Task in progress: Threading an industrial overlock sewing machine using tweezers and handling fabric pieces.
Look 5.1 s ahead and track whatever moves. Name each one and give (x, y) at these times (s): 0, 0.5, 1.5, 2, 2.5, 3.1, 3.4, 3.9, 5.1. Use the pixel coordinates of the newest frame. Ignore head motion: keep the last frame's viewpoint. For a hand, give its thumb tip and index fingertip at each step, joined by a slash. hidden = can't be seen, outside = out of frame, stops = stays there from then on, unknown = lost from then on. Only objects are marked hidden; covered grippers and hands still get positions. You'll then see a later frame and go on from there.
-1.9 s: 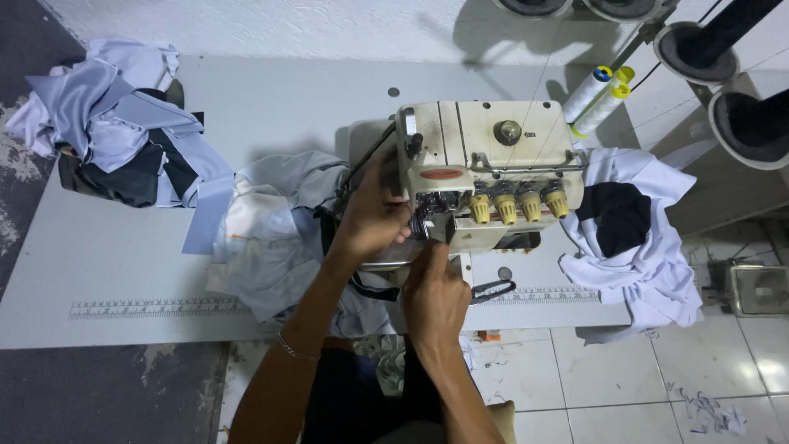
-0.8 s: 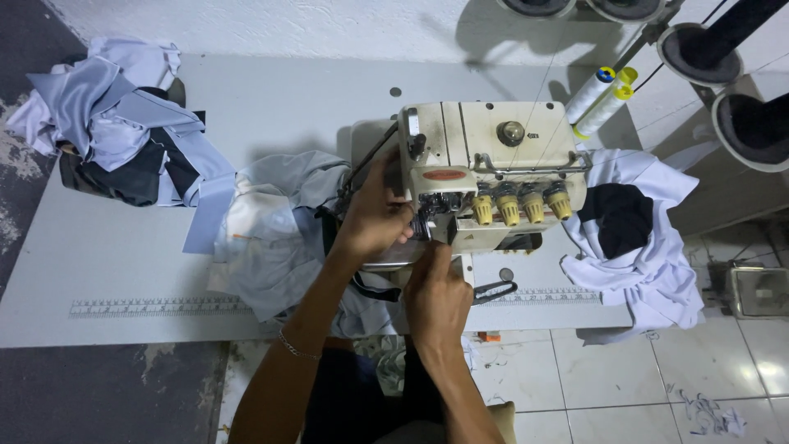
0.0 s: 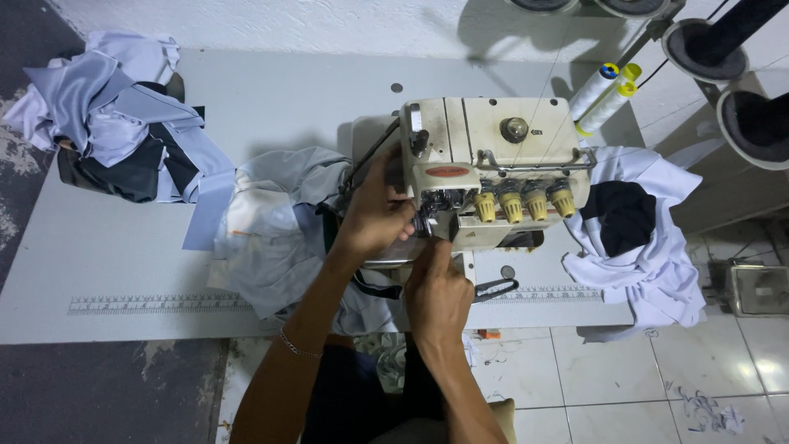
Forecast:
metal tweezers: (432, 232) (431, 231) (430, 232) (455, 259) (539, 260) (560, 269) (560, 269) (560, 269) hidden
black thread snips: (494, 290) (494, 290) (494, 290) (494, 290) (494, 290) (482, 302) (475, 312) (455, 342) (523, 308)
left hand: (416, 203)/(400, 144) (416, 203)/(401, 144) (419, 208)/(389, 153) (408, 209)/(373, 163) (407, 259)/(382, 275) (438, 289)/(435, 248) (438, 321)/(437, 320) (444, 375)/(453, 296) (439, 290)/(449, 289)
right hand: (432, 257)/(429, 255) (431, 256)/(429, 254) (428, 250)/(430, 247) (460, 279)/(465, 265) (555, 279)/(551, 260) (489, 306)/(484, 281) (498, 302)/(491, 299) (446, 332)/(441, 327) (531, 263)/(531, 244)

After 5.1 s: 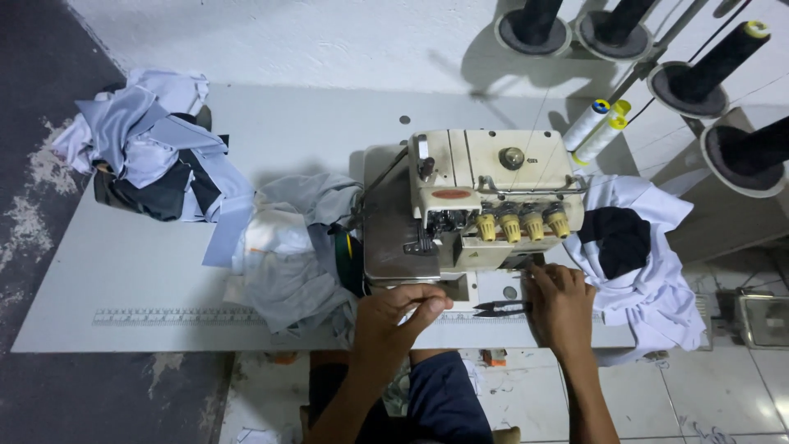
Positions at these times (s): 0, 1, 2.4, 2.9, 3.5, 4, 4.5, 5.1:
metal tweezers: hidden (472, 316) (464, 297) (456, 300) (459, 301) (444, 267) (435, 249) (439, 248)
left hand: (440, 298)/(450, 299) (456, 305)/(459, 298) (408, 281)/(417, 274) (427, 280)/(433, 283) (421, 277)/(428, 276) (391, 230)/(392, 218) (401, 228)/(375, 178) (415, 221)/(389, 175)
right hand: (530, 282)/(530, 264) (471, 321)/(465, 311) (483, 312)/(483, 304) (473, 309)/(472, 303) (476, 310)/(477, 303) (461, 287)/(456, 267) (438, 276)/(440, 258) (435, 269)/(439, 254)

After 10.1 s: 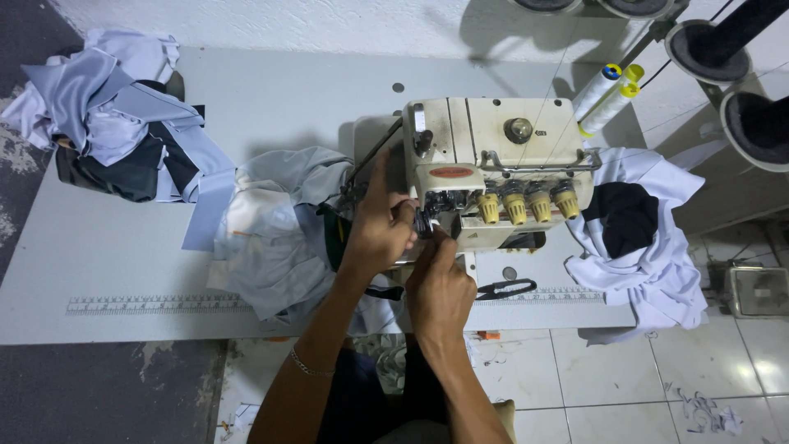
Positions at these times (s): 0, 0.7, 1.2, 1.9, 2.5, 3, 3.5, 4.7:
metal tweezers: (435, 229) (437, 228) (438, 242) (507, 262) (444, 226) (493, 268) (536, 258) (571, 269)
swing-out metal presser foot arm: (377, 146) (377, 146) (377, 146) (377, 146) (377, 146) (377, 146) (371, 150) (396, 177)
left hand: (410, 206)/(384, 147) (421, 204)/(395, 141) (421, 205)/(388, 144) (340, 210)/(326, 179) (326, 237)/(309, 204) (327, 214)/(334, 205) (366, 188)/(352, 171) (400, 198)/(394, 151)
right hand: (432, 247)/(435, 239) (433, 247)/(436, 239) (434, 247)/(440, 238) (504, 278)/(515, 265) (448, 239)/(454, 245) (494, 280)/(502, 270) (554, 272)/(546, 262) (441, 260)/(442, 250)

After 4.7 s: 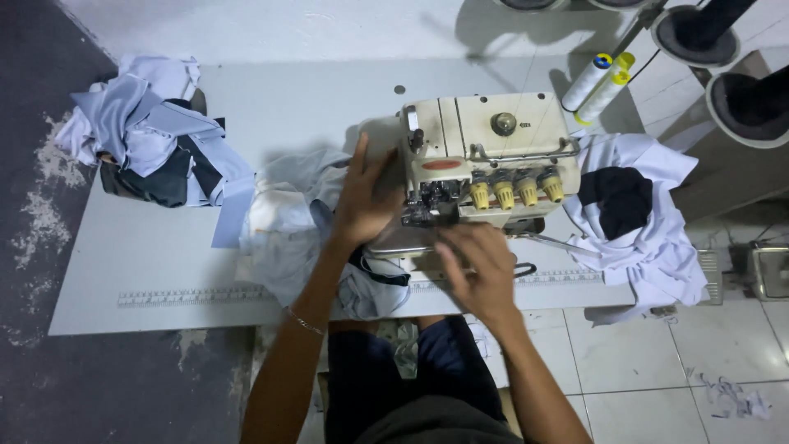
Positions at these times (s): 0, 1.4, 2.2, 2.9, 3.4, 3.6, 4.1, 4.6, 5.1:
grey and green garment: (309, 237) (309, 237) (309, 237) (320, 259) (341, 257) (341, 254) (335, 243) (328, 237) (328, 236)
left hand: (402, 192)/(394, 149) (453, 123)/(438, 139) (325, 185)/(346, 167) (376, 246)/(370, 239) (388, 221)/(393, 214) (398, 209)/(392, 208) (407, 194)/(399, 187) (407, 180)/(398, 167) (409, 178)/(397, 165)
right hand: (438, 245)/(438, 236) (409, 239)/(405, 235) (426, 247)/(430, 246) (378, 260)/(383, 251) (431, 254)/(431, 248) (433, 260)/(434, 260) (429, 262)/(426, 269) (429, 265)/(425, 260) (424, 265)/(422, 268)

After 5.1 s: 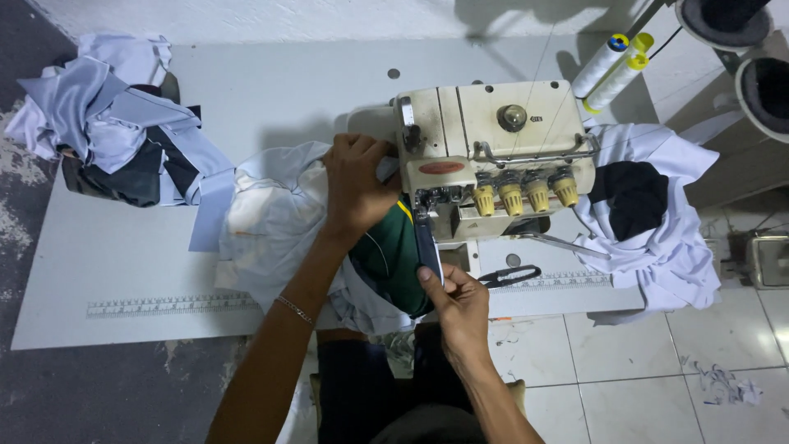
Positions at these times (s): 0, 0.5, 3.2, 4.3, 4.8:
blue lighter: hidden hidden (311, 354) outside hidden
left hand: (405, 173)/(392, 159) (405, 170)/(396, 154) (354, 417)/(350, 386) outside/(424, 443) unknown
right hand: (422, 271)/(420, 274) (432, 269)/(430, 273) (379, 352)/(371, 305) outside/(431, 429) (462, 375)/(437, 357)

